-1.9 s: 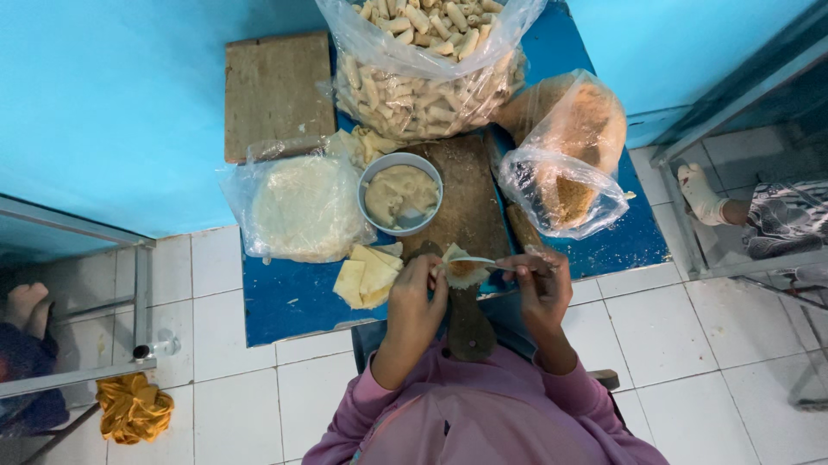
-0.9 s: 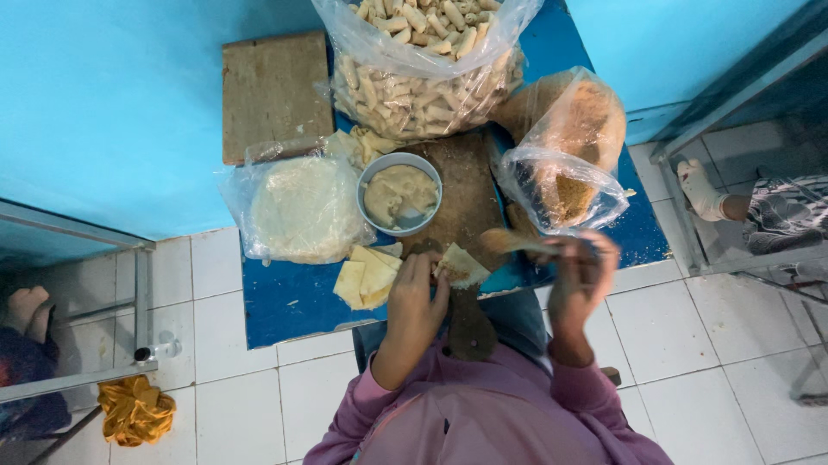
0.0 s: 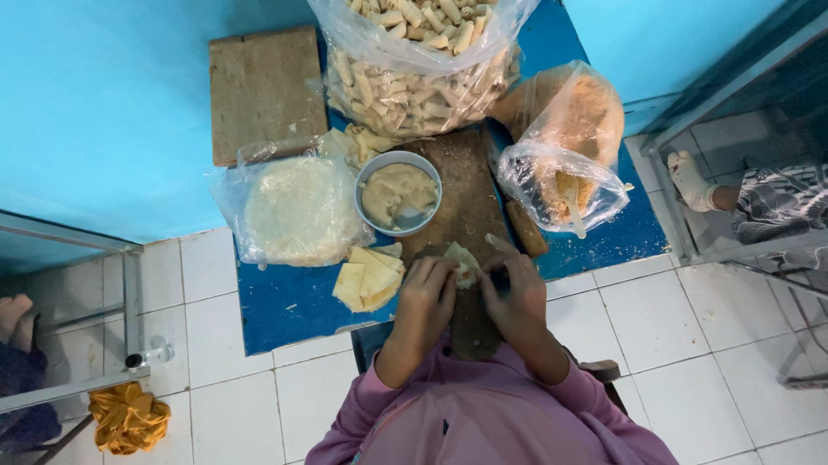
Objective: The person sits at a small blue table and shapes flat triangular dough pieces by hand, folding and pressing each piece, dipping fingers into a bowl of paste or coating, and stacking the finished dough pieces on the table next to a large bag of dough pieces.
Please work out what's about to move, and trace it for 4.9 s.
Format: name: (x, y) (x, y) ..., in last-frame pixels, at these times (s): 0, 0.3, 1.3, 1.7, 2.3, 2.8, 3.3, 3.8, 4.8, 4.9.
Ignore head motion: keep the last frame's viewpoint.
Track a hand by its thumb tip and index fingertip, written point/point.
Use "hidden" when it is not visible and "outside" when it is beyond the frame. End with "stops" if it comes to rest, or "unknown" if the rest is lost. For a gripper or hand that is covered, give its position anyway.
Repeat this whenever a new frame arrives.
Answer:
left hand: (452, 278)/(454, 266) (453, 281)/(458, 268) (454, 278)/(454, 268) (452, 275)/(455, 266) (449, 268)/(450, 263) (440, 267)/(446, 255) (404, 278)/(403, 264) (355, 275)/(342, 264) (357, 273)/(356, 269) (356, 269)/(355, 268)
right hand: (480, 274)/(492, 239) (472, 274)/(490, 238) (469, 279)/(472, 258) (470, 271)/(470, 257) (467, 265)/(462, 234) (464, 258)/(453, 230) (462, 240)/(457, 213) (463, 149)/(483, 89) (434, 239)/(439, 218) (433, 254)/(436, 230)

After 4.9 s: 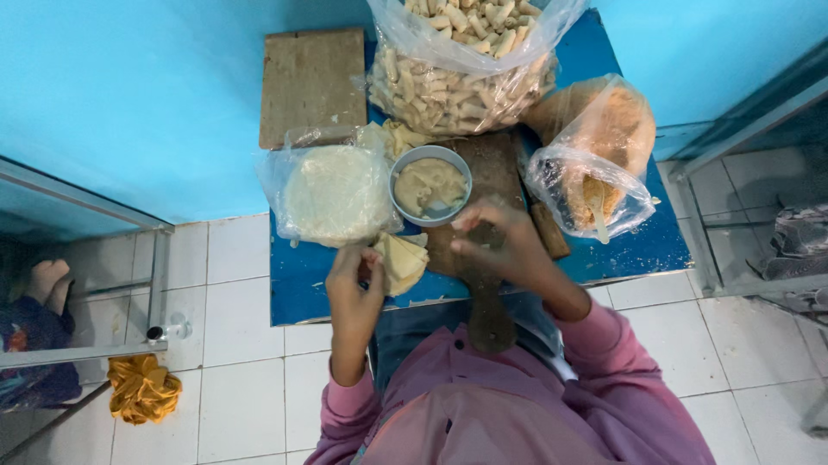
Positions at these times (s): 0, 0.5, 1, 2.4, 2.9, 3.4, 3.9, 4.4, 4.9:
plastic spoon: (596, 211) (596, 211) (596, 211) (595, 213) (599, 199) (613, 212) (532, 251) (493, 268) (616, 213)
left hand: (379, 259)/(377, 258) (457, 264)/(448, 240) (460, 268)/(454, 258) (448, 260)/(445, 256) (454, 257)/(450, 248) (455, 266)/(452, 246) (454, 264)/(452, 244) (456, 262)/(451, 244) (460, 264)/(461, 247)
right hand: (455, 251)/(460, 227) (483, 265)/(491, 222) (479, 273)/(476, 243) (586, 232)/(608, 215) (603, 217)/(621, 200) (633, 220)/(647, 210) (574, 253)/(582, 241) (528, 288)/(526, 289) (633, 238)/(641, 229)

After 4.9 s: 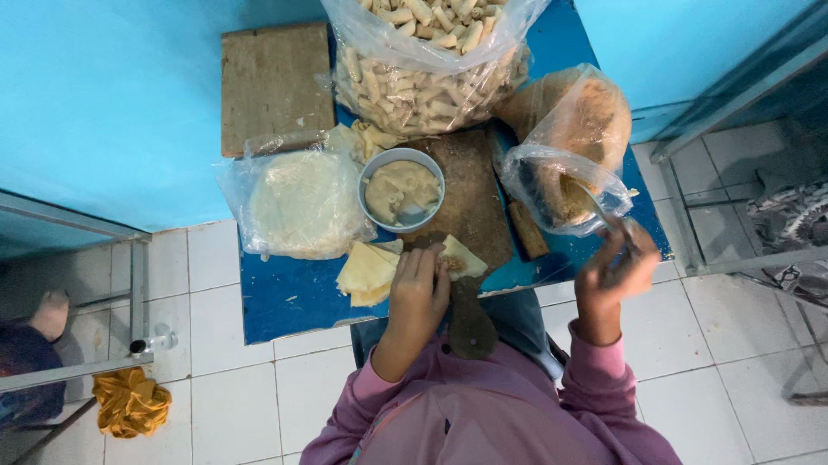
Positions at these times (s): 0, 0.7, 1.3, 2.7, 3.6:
plastic spoon: (595, 207) (571, 197) stops
left hand: (442, 265)/(442, 248) (447, 273)/(452, 260) (451, 277)/(458, 264) (456, 270)/(456, 261) (449, 273)/(453, 254)
right hand: (614, 229)/(622, 221) (481, 272)/(487, 246) (478, 266)/(482, 233) (484, 265)/(498, 233) (463, 273)/(469, 251)

